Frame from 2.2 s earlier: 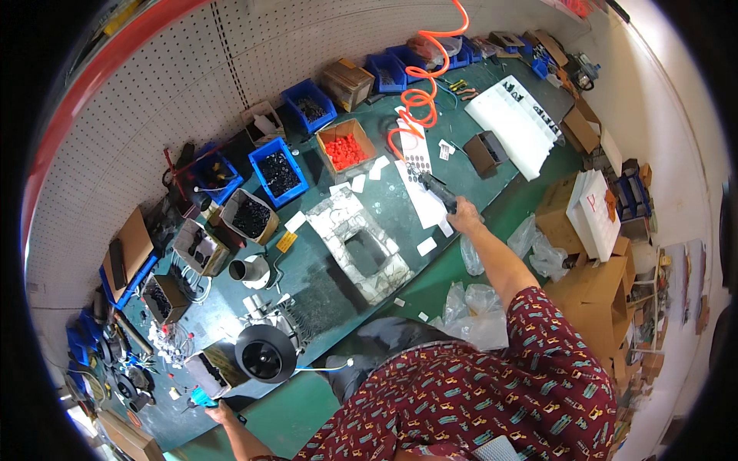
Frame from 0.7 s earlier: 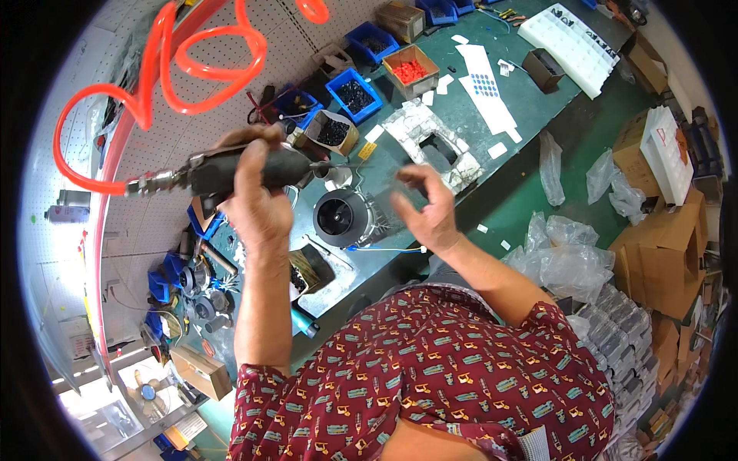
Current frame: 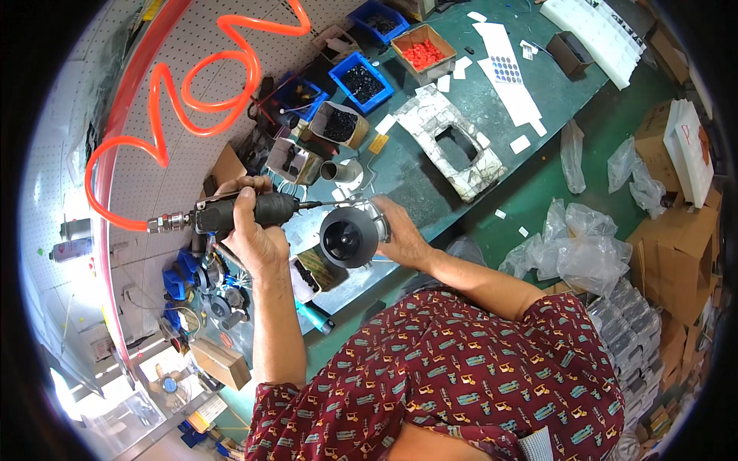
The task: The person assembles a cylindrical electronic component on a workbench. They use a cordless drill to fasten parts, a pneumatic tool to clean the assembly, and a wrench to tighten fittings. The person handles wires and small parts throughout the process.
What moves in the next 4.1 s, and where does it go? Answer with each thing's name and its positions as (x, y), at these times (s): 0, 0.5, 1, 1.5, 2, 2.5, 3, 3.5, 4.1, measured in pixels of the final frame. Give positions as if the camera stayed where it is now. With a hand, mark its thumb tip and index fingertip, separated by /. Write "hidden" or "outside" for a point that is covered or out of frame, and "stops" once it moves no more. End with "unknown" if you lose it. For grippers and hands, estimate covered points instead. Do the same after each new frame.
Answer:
black pneumatic screwdriver with orange coiled hose: (242, 212) (255, 214) (287, 203) (287, 202) (241, 297) (257, 294) (264, 293) (301, 291) (309, 286)
cylindrical metal motor assembly with black fan: (352, 234) (352, 234) (349, 232) (352, 228) (363, 218) stops
left hand: (249, 193)/(235, 183) (272, 194)/(255, 179) (321, 186)/(307, 174) (325, 184)/(313, 172) (260, 277)/(248, 269) (274, 276)/(255, 270) (289, 277)/(282, 269) (334, 284)/(323, 275) (339, 277)/(324, 270)

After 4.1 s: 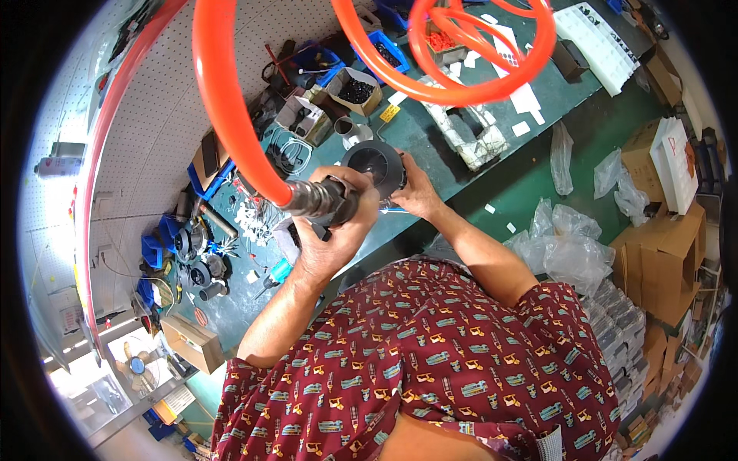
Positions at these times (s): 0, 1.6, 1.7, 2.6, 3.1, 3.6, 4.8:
black pneumatic screwdriver with orange coiled hose: (334, 202) (315, 206) (317, 205) (342, 202) (371, 164) (378, 174) (247, 167)
cylindrical metal motor assembly with black fan: (376, 169) (373, 174) (373, 173) (372, 174) (387, 176) (387, 176) (397, 164)
left hand: (369, 195)/(356, 182) (359, 194)/(340, 182) (358, 193)/(340, 181) (382, 180)/(355, 163) (410, 156)/(393, 139) (415, 162)/(399, 152) (274, 151)/(269, 143)

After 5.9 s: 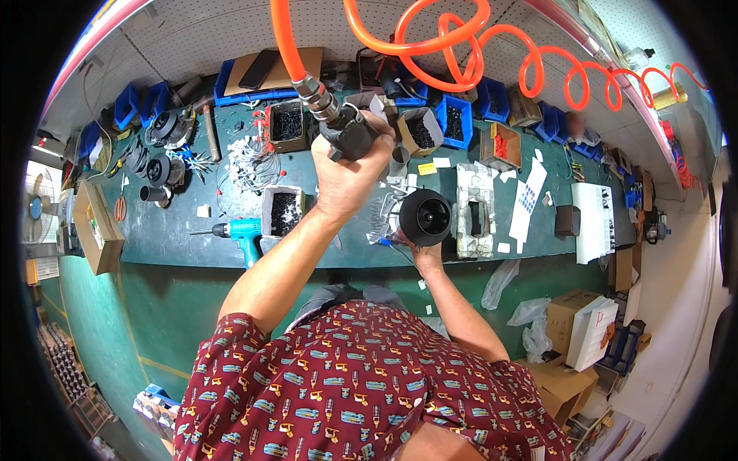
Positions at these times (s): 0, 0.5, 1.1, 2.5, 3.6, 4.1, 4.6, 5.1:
black pneumatic screwdriver with orange coiled hose: (348, 133) (366, 141) (454, 165) (441, 249) (439, 239) (455, 184) (442, 168) (449, 168)
cylindrical metal motor assembly with black fan: (421, 217) (421, 218) (419, 226) (373, 204) (372, 202) (355, 207) stops
left hand: (386, 138)/(388, 135) (400, 151)/(402, 143) (463, 188)/(461, 172) (464, 245)/(460, 226) (460, 241)/(458, 229) (473, 181)/(465, 155) (459, 165)/(459, 151) (468, 175)/(468, 167)
right hand: (411, 228)/(417, 209) (406, 226)/(413, 210) (397, 235)/(408, 214) (385, 238)/(416, 202) stops

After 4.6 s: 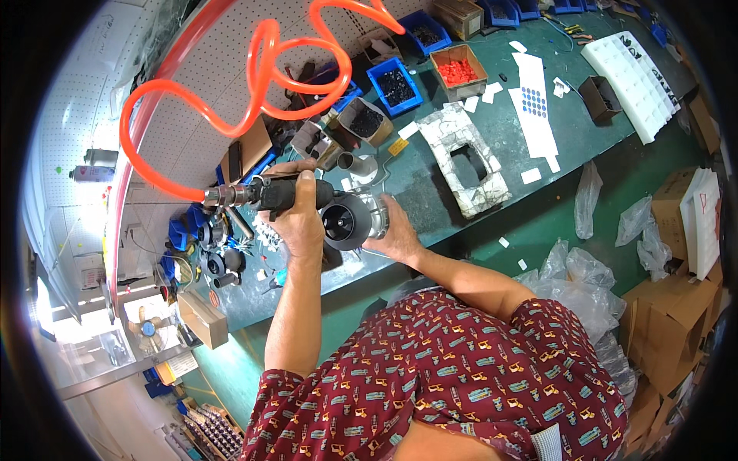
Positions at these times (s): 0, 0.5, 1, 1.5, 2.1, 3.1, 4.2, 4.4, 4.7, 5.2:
black pneumatic screwdriver with orange coiled hose: (288, 194) (295, 188) (242, 212) (265, 273) (262, 276) (301, 255) (313, 179) (312, 186) (307, 186) (298, 189)
left hand: (309, 175)/(299, 165) (329, 173)/(321, 167) (269, 192)/(257, 186) (281, 253)/(273, 251) (276, 256)/(268, 253) (322, 245)/(313, 237) (317, 169)/(314, 171) (317, 173)/(314, 173) (309, 180)/(308, 176) (340, 250)/(345, 252)
right hand: (363, 244)/(384, 194) (364, 243)/(383, 196) (370, 236)/(387, 192) (378, 234)/(389, 189) (380, 236)/(387, 191) (385, 232)/(392, 191) (508, 300)/(526, 292) (500, 341)/(512, 339) (506, 321)/(517, 315) (502, 241)/(506, 238)

